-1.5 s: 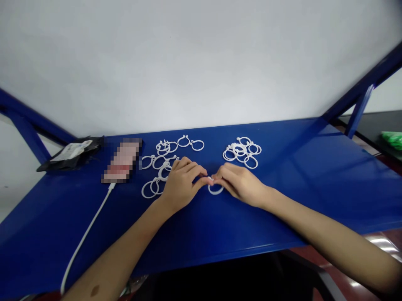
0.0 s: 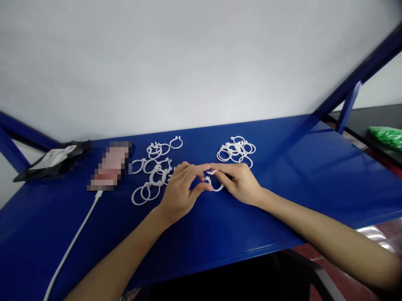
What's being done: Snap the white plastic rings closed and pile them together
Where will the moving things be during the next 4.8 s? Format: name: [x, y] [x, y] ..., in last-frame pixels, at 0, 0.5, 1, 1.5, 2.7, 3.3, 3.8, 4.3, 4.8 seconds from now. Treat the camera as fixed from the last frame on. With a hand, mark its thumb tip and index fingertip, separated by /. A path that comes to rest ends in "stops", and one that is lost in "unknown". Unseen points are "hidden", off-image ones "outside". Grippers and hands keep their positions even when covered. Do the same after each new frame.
white plastic ring: [215, 182] [214, 186] [217, 171] [234, 147] hidden hidden hidden hidden hidden
white plastic ring: [176, 144] [176, 144] [176, 144] [187, 146] [214, 186] [212, 181] [231, 143] [212, 149] [212, 149]
white plastic ring: hidden hidden hidden [182, 178] [182, 178] [182, 178] [185, 180] [200, 178] [211, 173]
left hand: [214, 185]/[210, 170] [209, 179]/[204, 182] [199, 166]/[196, 164] [189, 149]/[187, 154] [210, 174]/[204, 177] [205, 171]/[200, 172] [188, 172]/[188, 175] [199, 170]/[200, 170] [208, 179]/[205, 166]
right hand: [215, 172]/[204, 168] [213, 178]/[214, 181] [218, 163]/[216, 164] [232, 140]/[229, 141] [211, 177]/[206, 182] [213, 173]/[205, 173] [233, 138]/[233, 139] [222, 155]/[219, 155] [217, 167]/[210, 163]

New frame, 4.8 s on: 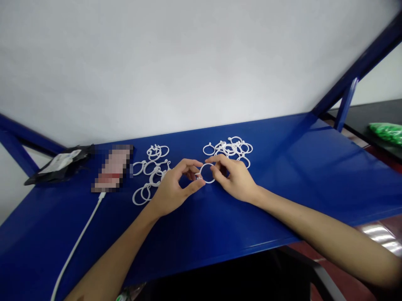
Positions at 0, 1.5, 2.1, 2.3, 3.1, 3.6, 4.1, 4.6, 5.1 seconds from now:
white plastic ring: [207, 173] [239, 143] hidden hidden hidden hidden hidden hidden hidden
white plastic ring: hidden [175, 175] [199, 178] [206, 177] [211, 172] [237, 141] hidden hidden hidden
white plastic ring: hidden hidden hidden hidden hidden hidden [169, 171] [169, 172] [190, 174]
left hand: [204, 179]/[202, 166] [175, 168]/[178, 167] [195, 169]/[196, 167] [202, 174]/[201, 170] [191, 167]/[187, 162] [174, 163]/[172, 165] [173, 162]/[175, 164] [172, 163]/[174, 165] [190, 164]/[188, 164]
right hand: [213, 167]/[206, 163] [241, 137]/[239, 138] [205, 180]/[202, 173] [210, 172]/[206, 168] [212, 169]/[208, 171] [239, 135]/[236, 138] [238, 134]/[235, 136] [208, 174]/[204, 174] [203, 183]/[200, 170]

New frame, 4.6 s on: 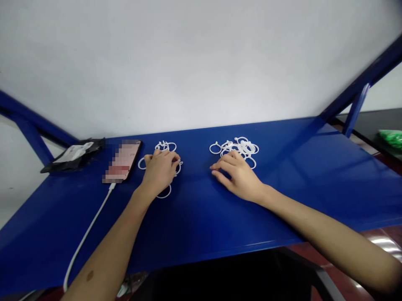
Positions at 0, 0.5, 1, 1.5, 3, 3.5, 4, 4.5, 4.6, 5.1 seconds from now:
white plastic ring: [176, 168] [197, 171] [212, 176] [216, 189] hidden hidden hidden hidden hidden hidden
white plastic ring: hidden hidden hidden hidden [176, 187] [188, 196] [204, 191] [207, 191] [207, 191] [206, 184]
white plastic ring: hidden hidden hidden hidden [181, 176] [196, 185] [199, 187] [201, 185] [201, 185] [196, 180]
left hand: [178, 160]/[180, 162] [198, 161]/[196, 161] [209, 171]/[206, 169] [210, 173]/[208, 175] [182, 167]/[181, 169] [192, 169]/[192, 170] [197, 169]/[197, 169] [189, 168]/[194, 167] [197, 173]/[203, 171] [196, 168]/[202, 173]
right hand: [214, 172]/[210, 172] [209, 180]/[207, 168] [216, 171]/[216, 171] [217, 181]/[210, 185] [228, 152]/[224, 151] [208, 184]/[202, 174] [207, 189]/[204, 187] [211, 188]/[208, 188] [211, 188]/[208, 187] [213, 190]/[210, 189]

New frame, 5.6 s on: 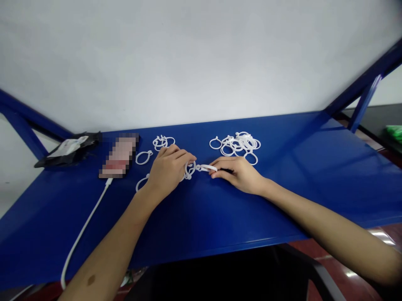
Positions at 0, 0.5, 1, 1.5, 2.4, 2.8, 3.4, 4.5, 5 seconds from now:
white plastic ring: [209, 168] [210, 166] [211, 175] [214, 183] [240, 145] hidden hidden hidden hidden
white plastic ring: [190, 169] [183, 164] hidden hidden [184, 166] [189, 160] [210, 165] [212, 180] [228, 163]
left hand: [188, 159]/[196, 161] [196, 157]/[200, 150] [207, 166]/[206, 167] [209, 171]/[208, 174] [182, 158]/[184, 159] [185, 152]/[186, 153] [206, 164]/[208, 156] [207, 167]/[205, 171] [189, 162]/[192, 160]
right hand: [212, 176]/[209, 176] [216, 172]/[211, 170] [212, 171]/[208, 165] [215, 178]/[212, 180] [242, 147]/[235, 149] [232, 150]/[227, 146] [212, 175]/[215, 175] [213, 174]/[212, 176] [225, 157]/[224, 159]

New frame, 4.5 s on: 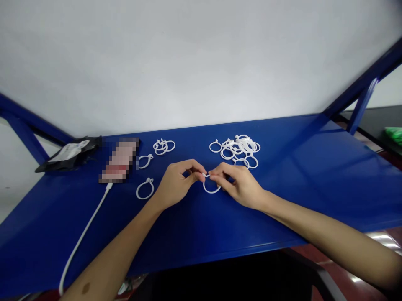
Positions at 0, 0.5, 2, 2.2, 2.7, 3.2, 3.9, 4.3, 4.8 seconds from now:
white plastic ring: [212, 184] [227, 167] hidden hidden hidden hidden hidden hidden hidden
white plastic ring: hidden hidden [199, 176] [208, 174] [212, 175] [214, 178] [212, 188] [226, 161] [228, 157]
white plastic ring: hidden hidden [190, 186] [203, 188] [201, 178] [190, 177] stops
left hand: [207, 171]/[204, 175] [189, 166]/[192, 163] [197, 167]/[196, 165] [205, 171]/[202, 167] [200, 171]/[206, 173] [202, 172]/[209, 162] [206, 171]/[206, 179] [191, 165]/[197, 162] [190, 168]/[192, 170]
right hand: [212, 177]/[212, 180] [225, 160]/[224, 162] [207, 180]/[207, 170] [210, 175]/[209, 173] [216, 169]/[209, 166] [216, 170]/[209, 165] [214, 183]/[208, 184] [225, 154]/[223, 154] [227, 148]/[225, 144]

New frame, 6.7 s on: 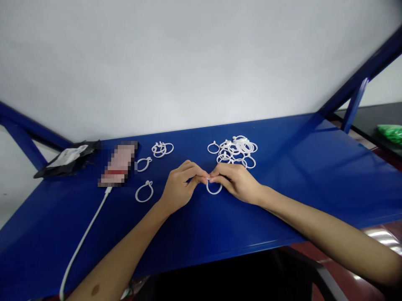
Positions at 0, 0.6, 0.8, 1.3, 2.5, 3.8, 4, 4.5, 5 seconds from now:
white plastic ring: [214, 186] [226, 156] [226, 156] hidden hidden hidden hidden hidden hidden
white plastic ring: hidden hidden hidden [165, 151] [210, 176] [211, 189] [218, 170] [236, 151] hidden
white plastic ring: hidden hidden hidden [166, 150] [190, 167] [187, 165] [187, 165] [193, 164] [200, 165]
left hand: [207, 174]/[208, 180] [171, 156]/[165, 148] [164, 156]/[162, 151] [169, 152]/[168, 154] [196, 168]/[199, 165] [209, 174]/[206, 183] [200, 168]/[200, 165] [189, 169]/[190, 167] [201, 171]/[200, 173]
right hand: [212, 178]/[211, 182] [226, 149]/[223, 148] [225, 149]/[222, 146] [225, 151]/[222, 145] [214, 169]/[209, 170] [211, 184]/[210, 188] [218, 163]/[216, 165] [235, 148]/[229, 148] [216, 165]/[215, 162]

